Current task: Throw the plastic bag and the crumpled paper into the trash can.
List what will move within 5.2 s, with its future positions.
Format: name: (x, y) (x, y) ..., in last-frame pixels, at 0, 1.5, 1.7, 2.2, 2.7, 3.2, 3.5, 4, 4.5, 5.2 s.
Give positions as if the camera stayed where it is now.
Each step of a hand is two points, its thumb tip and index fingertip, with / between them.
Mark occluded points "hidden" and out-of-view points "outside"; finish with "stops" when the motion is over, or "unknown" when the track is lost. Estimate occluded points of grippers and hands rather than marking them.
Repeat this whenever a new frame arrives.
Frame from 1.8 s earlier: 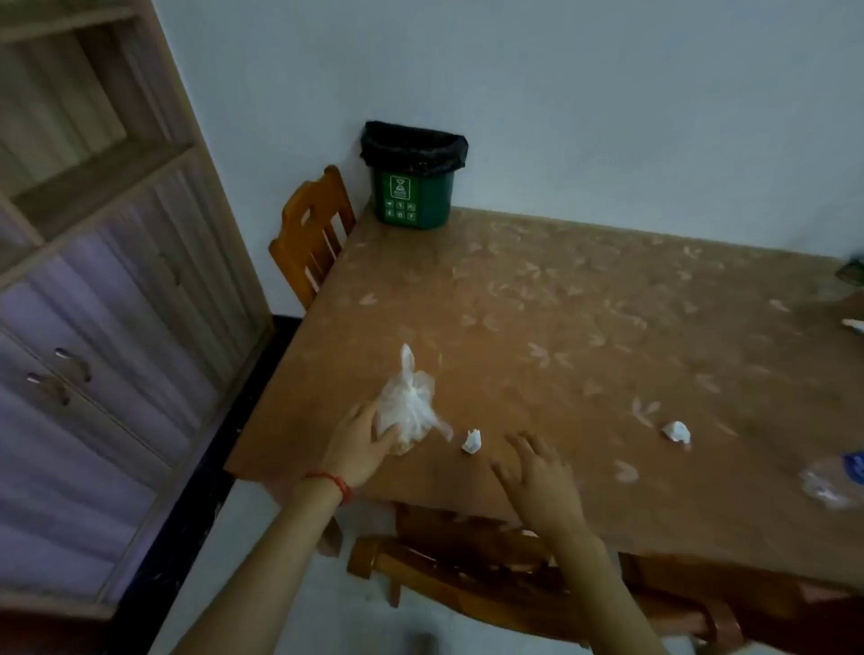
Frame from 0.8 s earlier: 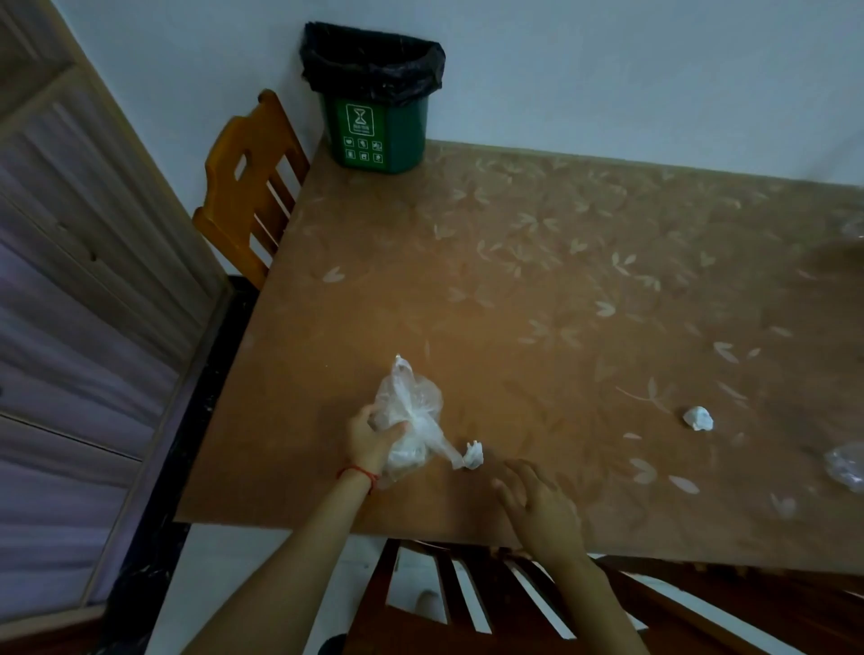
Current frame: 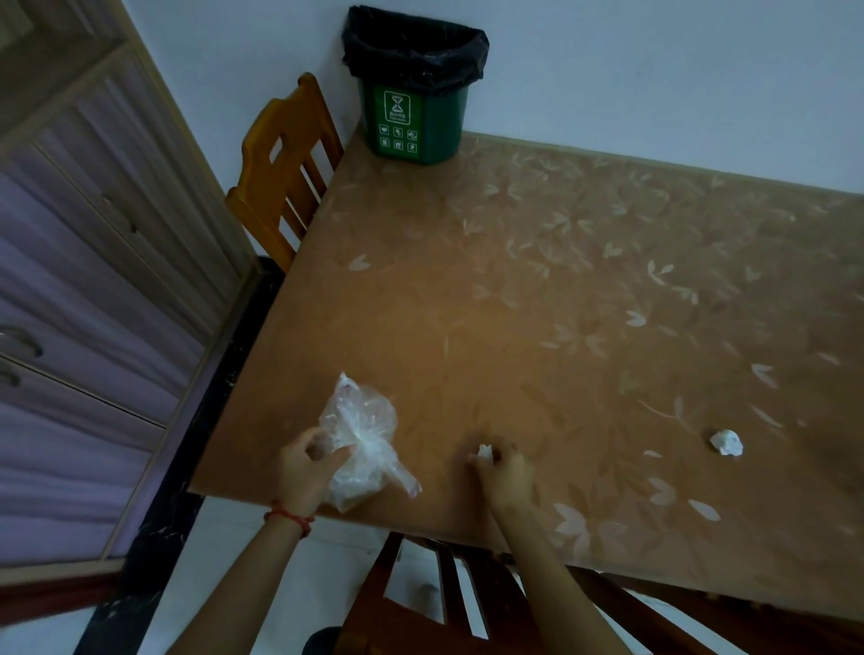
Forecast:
knotted translucent plastic bag: (360, 440) outside outside outside outside outside (27, 252) (101, 116) (168, 48) (273, 28)
small crumpled white paper: (485, 452) outside outside outside outside (67, 343) (115, 266) (170, 123) (217, 69) (310, 76)
left hand: (352, 446)/(334, 430) outside outside outside outside outside (35, 259)/(25, 248) (108, 130)/(93, 115) (180, 65)/(170, 52) (285, 50)/(275, 34)
right hand: (472, 455)/(486, 444) outside outside outside outside (51, 344)/(57, 343) (104, 266)/(114, 265) (161, 123)/(168, 122) (209, 65)/(217, 68) (306, 73)/(311, 68)

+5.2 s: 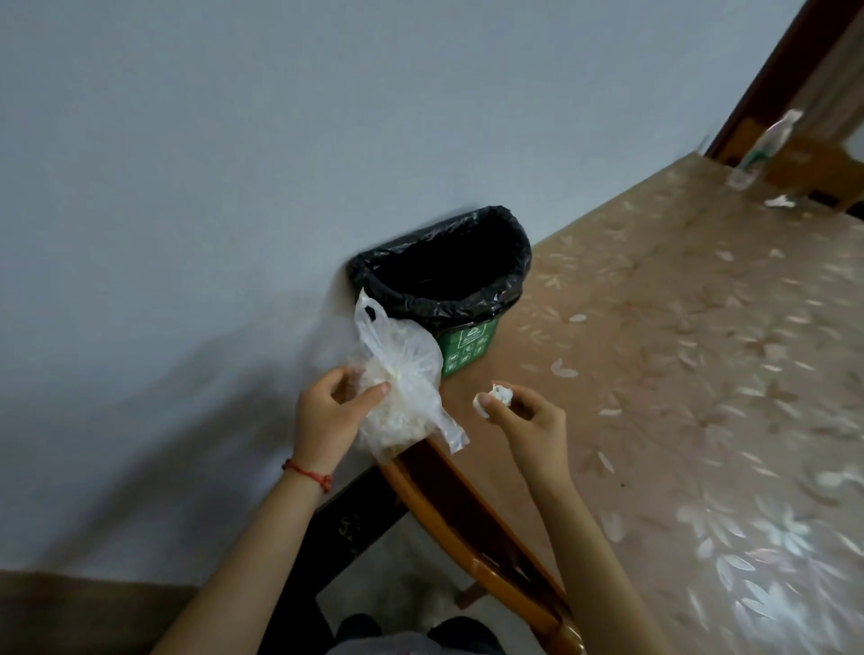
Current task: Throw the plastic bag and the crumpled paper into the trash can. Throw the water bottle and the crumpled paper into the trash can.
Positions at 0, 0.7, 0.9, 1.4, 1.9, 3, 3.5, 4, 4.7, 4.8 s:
knotted translucent plastic bag: (400, 380) (402, 259) (420, 234) (424, 266) (424, 266) hidden hidden hidden hidden hidden
small crumpled white paper: (495, 397) (496, 289) (499, 278) (503, 276) (475, 240) hidden hidden hidden hidden hidden
left hand: (385, 384)/(372, 377) (393, 260)/(382, 256) (411, 230)/(400, 231) (423, 235)/(414, 227) (378, 249)/(378, 242) (601, 415)/(617, 376) outside outside outside unknown
right hand: (479, 396)/(485, 387) (482, 286)/(488, 282) (485, 277)/(491, 268) (492, 275)/(498, 265) (463, 231)/(474, 228) (684, 482)/(739, 485) outside unknown

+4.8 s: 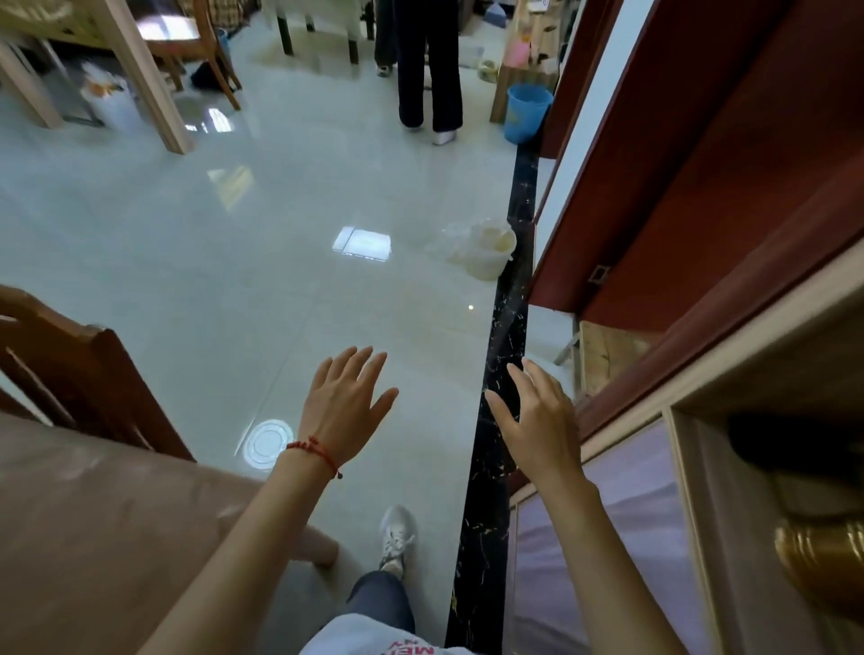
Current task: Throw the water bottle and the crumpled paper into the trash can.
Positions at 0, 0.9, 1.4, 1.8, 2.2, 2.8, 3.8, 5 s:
left hand: (390, 389)/(376, 355) (389, 166)/(367, 183) (326, 120)/(312, 153) (244, 117)/(234, 155) (183, 108)/(174, 151) (65, 97)/(43, 119) outside outside
right hand: (491, 394)/(511, 366) (456, 181)/(468, 170) (391, 137)/(397, 127) (304, 128)/(302, 115) (234, 112)/(228, 103) (116, 86)/(109, 80) outside outside

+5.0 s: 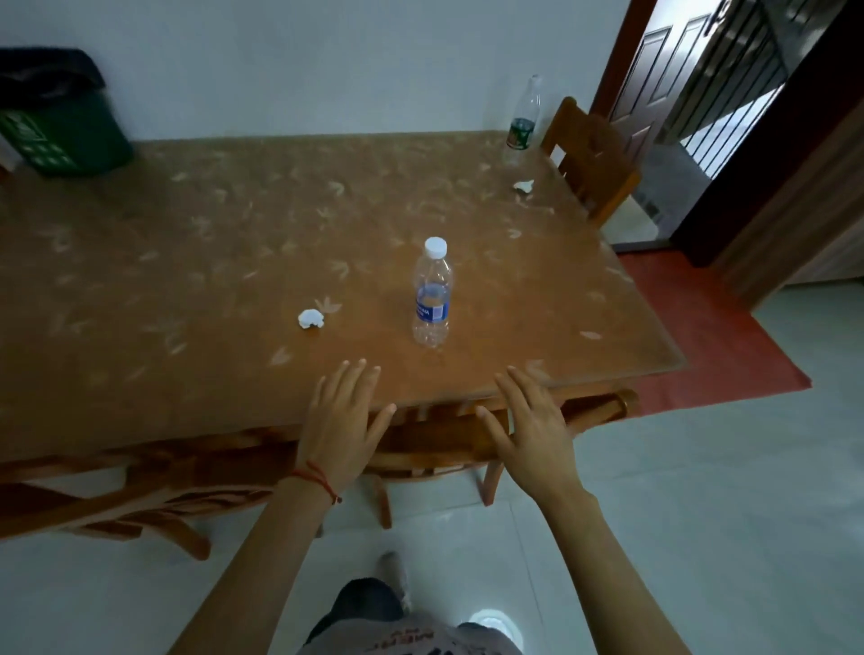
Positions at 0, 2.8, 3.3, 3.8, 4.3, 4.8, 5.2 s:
crumpled white paper ball: (311, 319) hidden (213, 399) (148, 631) outside outside outside
clear water bottle with blue label: (432, 297) (381, 335) (323, 354) (260, 443) outside outside outside
right hand: (480, 404)/(497, 375) (371, 307)/(380, 288) (314, 334)/(305, 308) (239, 449)/(218, 416) outside outside outside

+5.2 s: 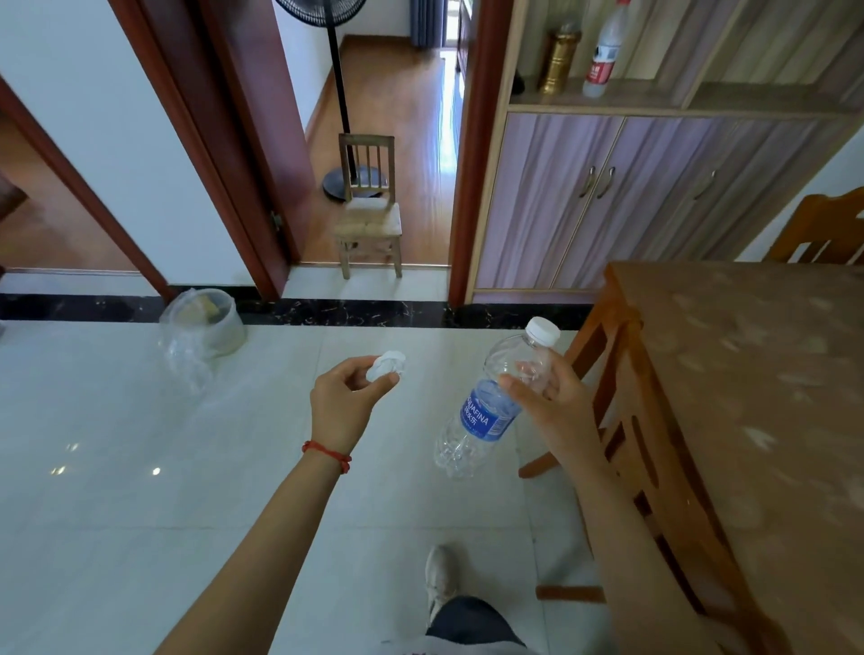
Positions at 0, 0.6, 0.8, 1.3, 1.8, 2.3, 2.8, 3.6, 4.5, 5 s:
crumpled white paper ball: (386, 366) (404, 208) (407, 174) (451, 126) (517, 102) (596, 104) (665, 121) (813, 123) outside outside
clear water bottle with blue label: (495, 400) (477, 252) (473, 222) (496, 174) (542, 145) (597, 171) (661, 183) (804, 177) outside outside
left hand: (396, 371)/(388, 359) (409, 211)/(403, 205) (411, 175)/(404, 173) (454, 128)/(451, 124) (519, 103)/(517, 102) (594, 108)/(601, 102) (662, 123)/(671, 118) (807, 129)/(819, 121) outside outside
right hand: (505, 371)/(525, 345) (482, 211)/(496, 202) (475, 180)/(490, 170) (501, 133)/(511, 130) (550, 108)/(561, 97) (612, 122)/(631, 130) (683, 136)/(702, 140) (841, 120)/(858, 138) outside outside

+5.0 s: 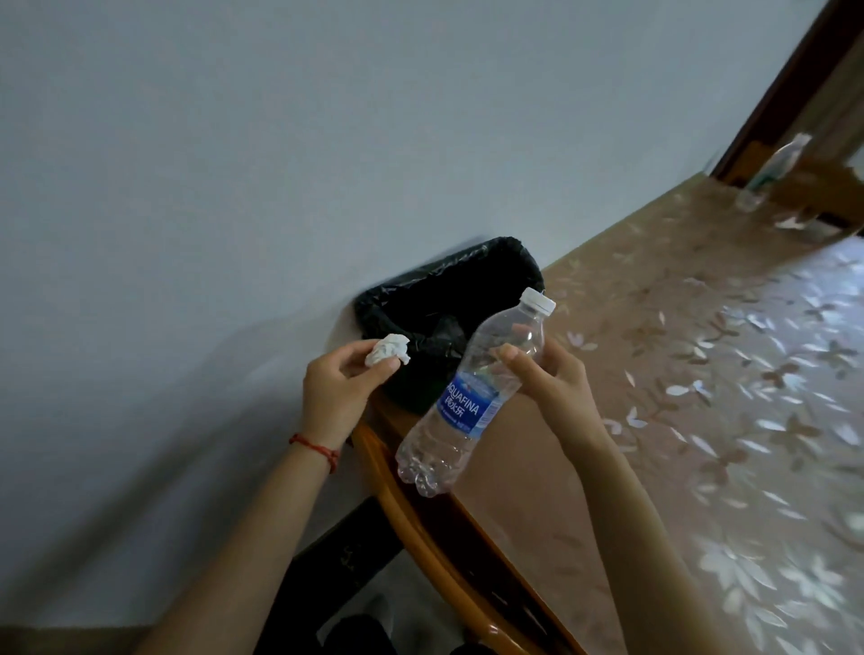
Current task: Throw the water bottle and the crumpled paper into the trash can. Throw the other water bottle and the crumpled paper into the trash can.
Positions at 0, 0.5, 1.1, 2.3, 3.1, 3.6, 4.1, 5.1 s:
crumpled white paper ball: (389, 351) (384, 309) (379, 306) hidden hidden hidden hidden hidden
clear water bottle with blue label: (474, 396) (510, 305) (489, 287) (490, 311) (490, 311) hidden hidden hidden
left hand: (395, 360)/(389, 340) (389, 317)/(384, 301) (382, 313)/(378, 296) (460, 314)/(454, 288) (622, 487)/(639, 442) outside outside unknown
right hand: (504, 351)/(498, 331) (545, 252)/(539, 256) (499, 241)/(528, 249) (515, 346)/(545, 332) (684, 579)/(758, 578) outside unknown

